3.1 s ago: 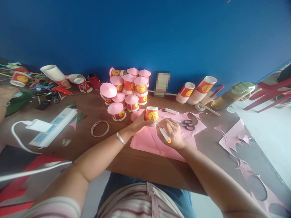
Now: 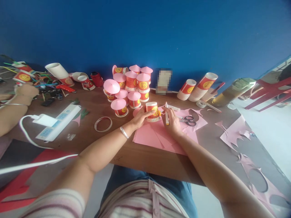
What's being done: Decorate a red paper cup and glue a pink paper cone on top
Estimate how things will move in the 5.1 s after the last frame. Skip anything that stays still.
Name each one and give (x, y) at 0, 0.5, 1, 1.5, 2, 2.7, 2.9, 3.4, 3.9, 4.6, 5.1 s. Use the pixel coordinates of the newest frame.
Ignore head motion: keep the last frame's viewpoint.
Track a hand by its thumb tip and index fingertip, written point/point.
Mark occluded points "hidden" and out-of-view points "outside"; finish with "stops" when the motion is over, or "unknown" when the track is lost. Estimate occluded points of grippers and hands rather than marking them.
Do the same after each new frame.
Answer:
red paper cup with gold emblem: (152, 111) (156, 117) (155, 122) stops
white craft knife with orange end: (166, 115) (168, 112) (168, 110) (171, 109) (172, 107) (169, 108) (167, 109) (165, 107) (165, 108) (166, 110) (166, 110)
left hand: (155, 110)/(156, 107) (152, 108)/(159, 106) (155, 109)/(156, 109) (154, 112)/(154, 109) (156, 114)/(159, 109) (159, 113)/(158, 112) (160, 113)/(160, 113) (159, 107)/(159, 106) (159, 107)/(159, 106) (162, 109)/(161, 110) (158, 103)/(159, 106)
right hand: (163, 115)/(161, 109) (166, 115)/(165, 105) (161, 115)/(164, 104) (167, 110)/(166, 112) (169, 109)/(167, 109) (168, 110)/(165, 107) (167, 111)/(164, 108) (169, 110)/(165, 107) (170, 110)/(165, 107) (166, 111)/(162, 109) (164, 114)/(162, 111)

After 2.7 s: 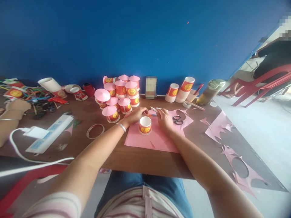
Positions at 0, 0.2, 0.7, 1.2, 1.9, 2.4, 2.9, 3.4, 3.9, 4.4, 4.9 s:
white craft knife with orange end: (156, 110) (153, 112) (151, 110) (151, 110) (151, 112) (152, 112) (151, 114) stops
small white glue tube: (160, 109) (160, 109) (160, 109) (160, 109) (160, 109) (160, 109) (160, 109) (160, 109) (160, 109) (151, 109) (151, 108)
left hand: (149, 116)/(149, 115) (150, 116)/(150, 116) (148, 110)/(148, 110) (148, 111)/(148, 110) (150, 112)/(150, 113) (146, 107)/(149, 109) (145, 107)/(148, 110) (149, 134)/(151, 121) (141, 117)/(146, 117) (143, 116)/(143, 109) (142, 113)/(141, 111)
right hand: (157, 113)/(154, 110) (156, 113)/(153, 112) (157, 113)/(154, 110) (158, 113)/(154, 110) (155, 113)/(152, 112) (154, 116)/(152, 114) (157, 116)/(154, 113) (159, 112)/(157, 112) (165, 110)/(164, 110) (153, 110)/(153, 111) (155, 110)/(154, 110)

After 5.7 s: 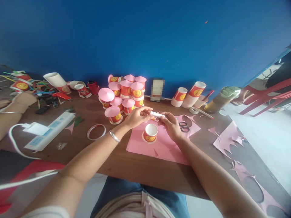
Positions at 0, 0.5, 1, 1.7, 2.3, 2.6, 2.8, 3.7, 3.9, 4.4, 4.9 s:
small white glue tube: (157, 114) (158, 114) (158, 114) (169, 116) (165, 118) (166, 118) (165, 120) (165, 120) (168, 117) (162, 113) (164, 117)
left hand: (153, 117)/(152, 111) (157, 117)/(156, 115) (157, 116)/(155, 114) (155, 135)/(155, 122) (154, 134)/(155, 122) stops
right hand: (162, 116)/(161, 116) (166, 113)/(161, 117) (163, 116)/(160, 115) (167, 114)/(165, 117) (158, 118)/(162, 120) (159, 117)/(163, 119) (159, 119)/(162, 120) (159, 119)/(163, 121) (161, 115)/(165, 118) (156, 113)/(162, 117) (159, 117)/(164, 120)

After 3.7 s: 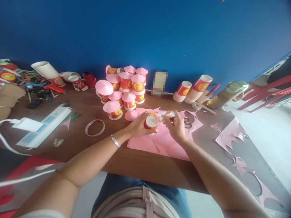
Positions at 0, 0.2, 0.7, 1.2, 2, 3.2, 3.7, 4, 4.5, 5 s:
small white glue tube: (168, 116) (171, 113) (165, 109) (168, 113) (164, 109) (153, 108) (154, 109) (151, 108) (150, 112) (158, 113)
right hand: (163, 114)/(166, 117) (165, 111)/(168, 114) (159, 109)/(165, 113) (162, 112)/(167, 116) (158, 109)/(163, 112) (149, 110)/(152, 109) (148, 111)/(151, 111) (146, 110)/(150, 110) (145, 114)/(148, 113) (150, 114)/(154, 116)

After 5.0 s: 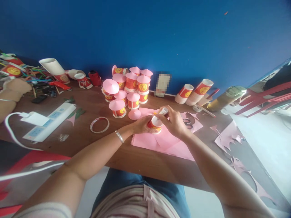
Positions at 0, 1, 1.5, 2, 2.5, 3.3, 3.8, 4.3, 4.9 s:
small white glue tube: (162, 113) (158, 117) (170, 130) (167, 130) (177, 121) (180, 120) (172, 113) (167, 113) (165, 112)
left hand: (159, 131)/(159, 123) (158, 131)/(160, 125) (160, 132)/(161, 120) (160, 132)/(161, 121) (160, 131)/(164, 119) (160, 131)/(161, 121) (158, 130)/(160, 126) (161, 117)/(161, 108) (164, 114)/(163, 112)
right hand: (155, 113)/(158, 115) (153, 116)/(156, 118) (166, 129)/(166, 128) (163, 130)/(164, 128) (172, 121)/(172, 120) (177, 119)/(176, 120) (173, 112)/(172, 113) (174, 112)/(168, 115) (172, 112)/(169, 116)

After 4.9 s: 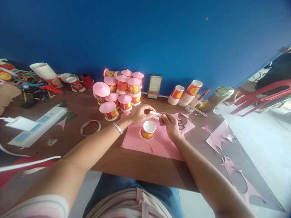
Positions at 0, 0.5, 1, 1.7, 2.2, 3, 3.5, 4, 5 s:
pink paper cone: (125, 115) (125, 115) (125, 115) (125, 115) (125, 115) (125, 115) (125, 115) (129, 116) (148, 113)
left hand: (155, 116)/(154, 114) (155, 111)/(151, 115) (144, 117)/(147, 114) (149, 108)/(149, 108) (152, 113)/(151, 111) (148, 112)/(148, 112) (130, 119)/(133, 117) (123, 120)/(128, 117) (146, 110)/(148, 108)
right hand: (162, 114)/(160, 117) (160, 118)/(159, 116) (162, 116)/(162, 115) (159, 117)/(160, 117) (159, 119)/(160, 119) (168, 118)/(165, 116) (165, 118)/(163, 117) (166, 118)/(163, 119) (164, 116)/(163, 121)

